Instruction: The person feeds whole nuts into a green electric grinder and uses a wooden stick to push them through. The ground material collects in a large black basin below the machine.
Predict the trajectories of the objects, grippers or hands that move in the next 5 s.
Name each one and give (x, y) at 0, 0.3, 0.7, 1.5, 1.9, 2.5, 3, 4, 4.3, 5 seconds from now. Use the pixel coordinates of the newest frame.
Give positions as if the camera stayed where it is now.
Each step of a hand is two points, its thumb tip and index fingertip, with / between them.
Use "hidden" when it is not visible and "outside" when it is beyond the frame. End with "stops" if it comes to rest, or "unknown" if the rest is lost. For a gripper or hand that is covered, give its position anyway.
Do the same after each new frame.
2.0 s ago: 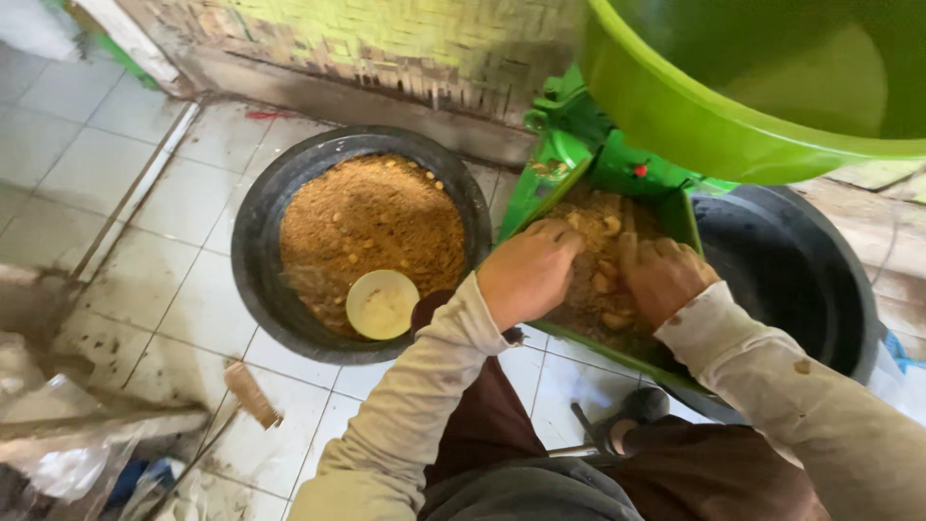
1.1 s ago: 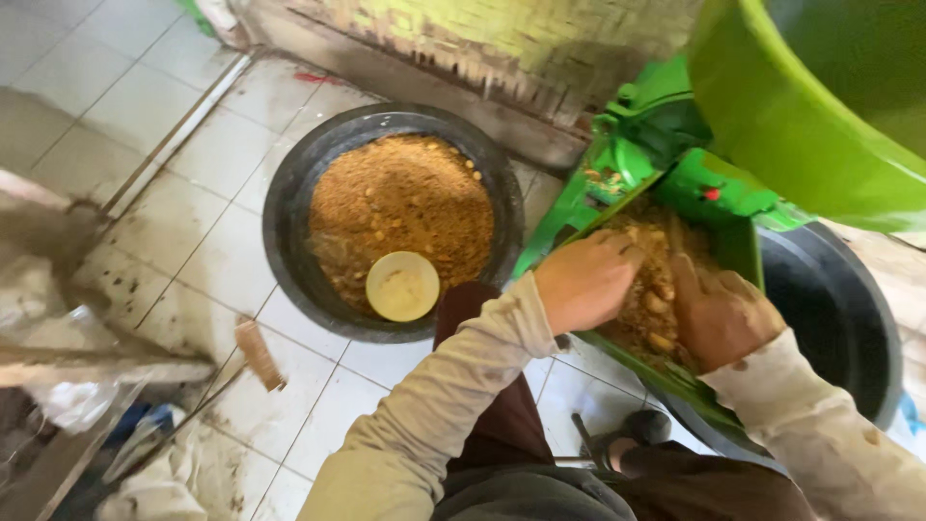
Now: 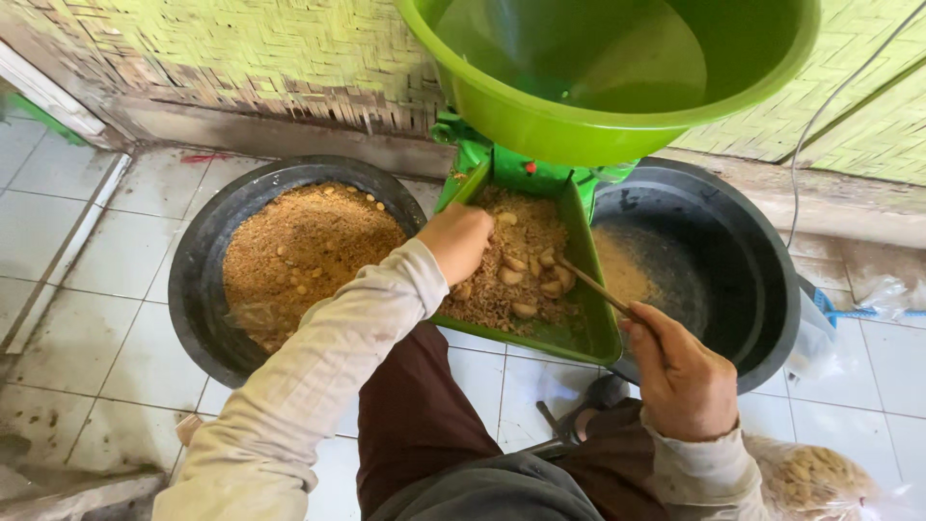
wooden stick: (602, 291) (602, 269) (562, 224) (543, 211) (536, 209) (539, 202) (525, 210) (558, 231) (683, 249) (696, 315)
left hand: (478, 237)/(486, 236) (507, 200)/(517, 193) (485, 219)/(495, 215) (508, 213)/(509, 214) (511, 216)/(517, 214) (502, 205)/(507, 203) (498, 210)/(493, 211) (522, 219)/(510, 224) (546, 230)/(520, 224) (524, 221)/(514, 199)
right hand: (642, 317)/(648, 293) (615, 301)/(617, 279) (577, 251)/(564, 223) (560, 242)/(548, 215) (559, 243)/(549, 224) (553, 242)/(554, 222) (546, 247)/(525, 207) (585, 277)/(580, 246) (706, 302)/(709, 288) (708, 353)/(707, 340)

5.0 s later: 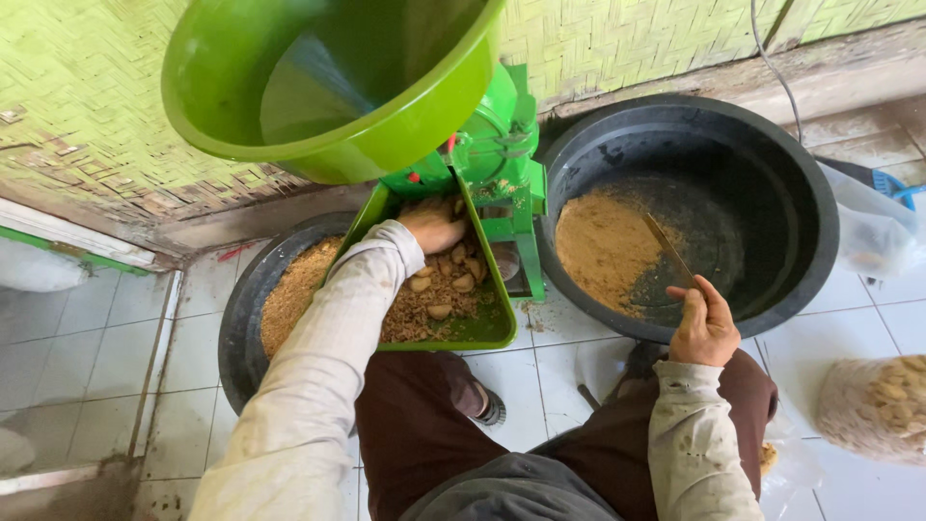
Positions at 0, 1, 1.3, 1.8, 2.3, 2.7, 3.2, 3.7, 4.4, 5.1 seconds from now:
wooden stick: (671, 253) (672, 257) (674, 253) (681, 259) (676, 257) (669, 255) (662, 254) (659, 255) (462, 230) (453, 221)
left hand: (467, 221)/(459, 202) (449, 222)/(456, 208) (417, 243)/(416, 235) (399, 239)/(394, 237) (420, 228)/(418, 229) (429, 228)/(423, 231) (429, 227)/(423, 228) (445, 218)/(446, 211) (427, 253)/(427, 232) (355, 248)/(341, 219)
right hand: (695, 291)/(695, 276) (699, 290)/(697, 276) (704, 290)/(702, 277) (710, 292)/(708, 278) (704, 292)/(702, 279) (699, 288)/(696, 276) (697, 287)/(695, 274) (692, 292)/(688, 279) (526, 263)/(509, 243) (470, 230)/(474, 219)

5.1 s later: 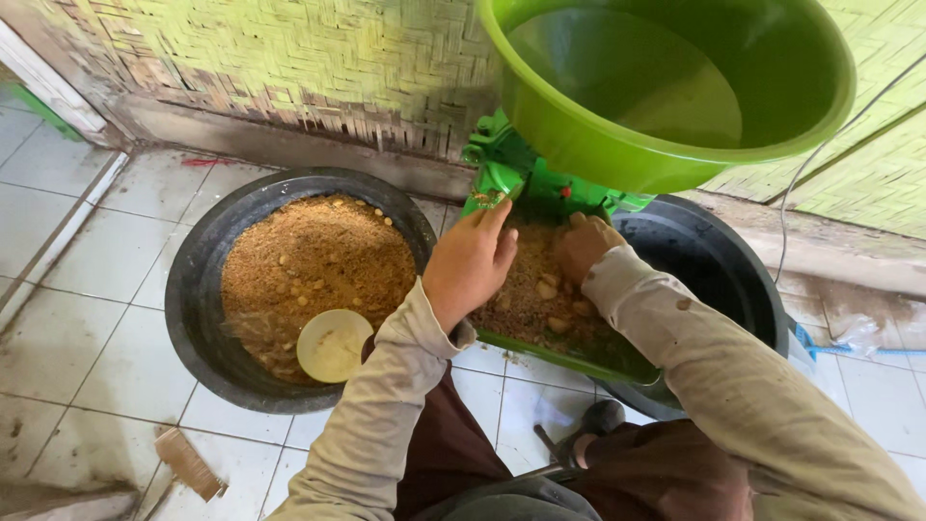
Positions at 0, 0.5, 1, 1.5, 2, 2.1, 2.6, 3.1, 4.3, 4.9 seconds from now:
wooden stick: (587, 246) (566, 237) (573, 248) (566, 239) (537, 237) (545, 234) (554, 236) (575, 255) (565, 247) (575, 248)
left hand: (513, 235)/(508, 200) (516, 238)/(510, 203) (515, 240)/(509, 207) (510, 243)/(507, 212) (508, 243)/(505, 213) (508, 244)/(506, 212) (509, 244)/(506, 212) (509, 245)/(507, 215) stops
right hand: (577, 259)/(580, 250) (573, 270)/(564, 230) (583, 282)/(580, 259) (582, 281)/(578, 266) (553, 301)/(544, 249) (559, 281)/(543, 238) (569, 265)/(561, 246) (590, 286)/(587, 264) (564, 298)/(569, 242) (559, 316)/(575, 273)

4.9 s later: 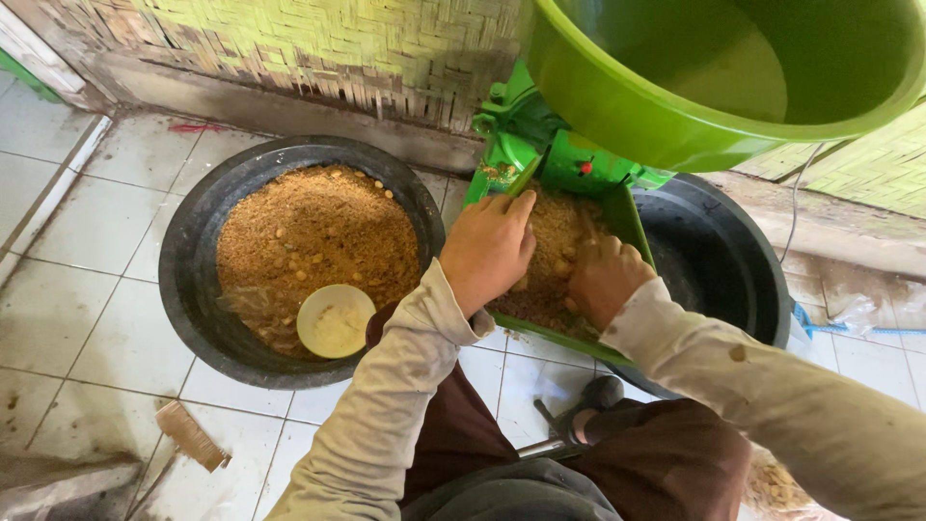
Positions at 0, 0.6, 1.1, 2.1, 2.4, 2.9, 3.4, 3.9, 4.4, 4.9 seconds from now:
wooden stick: (587, 227) hidden hidden hidden (585, 235) (604, 238) (622, 255) (609, 247) (592, 216) (590, 216)
right hand: (568, 297)/(586, 253) (583, 280)/(589, 248) (563, 271)/(590, 245) (563, 280)/(592, 259) (572, 310)/(601, 270) (611, 281)/(621, 269) (644, 301)/(639, 277) (611, 289)/(613, 275) (594, 269)/(601, 268) (587, 280)/(599, 252)

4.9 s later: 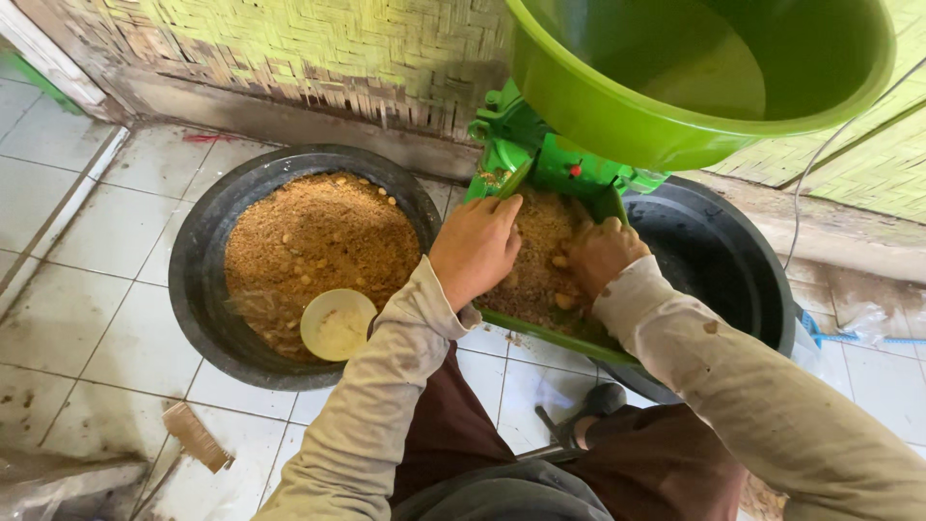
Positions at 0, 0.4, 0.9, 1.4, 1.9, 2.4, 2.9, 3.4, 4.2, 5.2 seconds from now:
wooden stick: (583, 214) (593, 235) (607, 266) (590, 232) (591, 226) (582, 220) (575, 214) (580, 229) hidden (576, 239)
right hand: (581, 278)/(591, 249) (571, 315)/(597, 275) (626, 317)/(619, 293) (587, 291)/(596, 282) (599, 269)/(602, 265) (568, 278)/(590, 257) (556, 296)/(571, 214) (566, 283)/(581, 234) (580, 266)/(591, 245) (555, 286)/(578, 262)

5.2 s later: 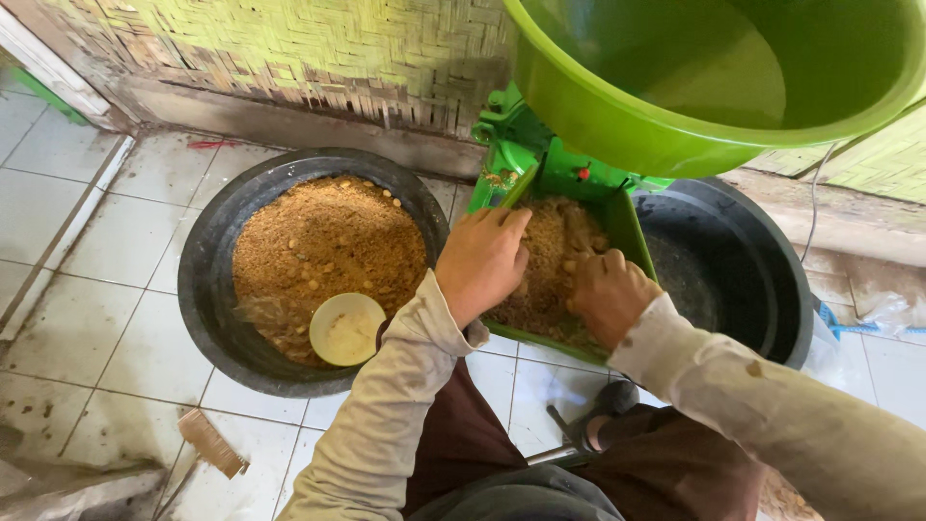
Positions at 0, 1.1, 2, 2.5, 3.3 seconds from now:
wooden stick: (583, 243) (591, 226) (699, 259) (742, 336) (684, 329)
left hand: (518, 247)/(523, 216) (522, 246)/(528, 214) (549, 261)/(560, 234) (555, 253)/(536, 243) (590, 260)/(592, 231)
right hand: (563, 292)/(586, 267) (570, 305)/(587, 259) (744, 318)/(747, 293) (762, 379)/(763, 363) (710, 355)/(704, 346)

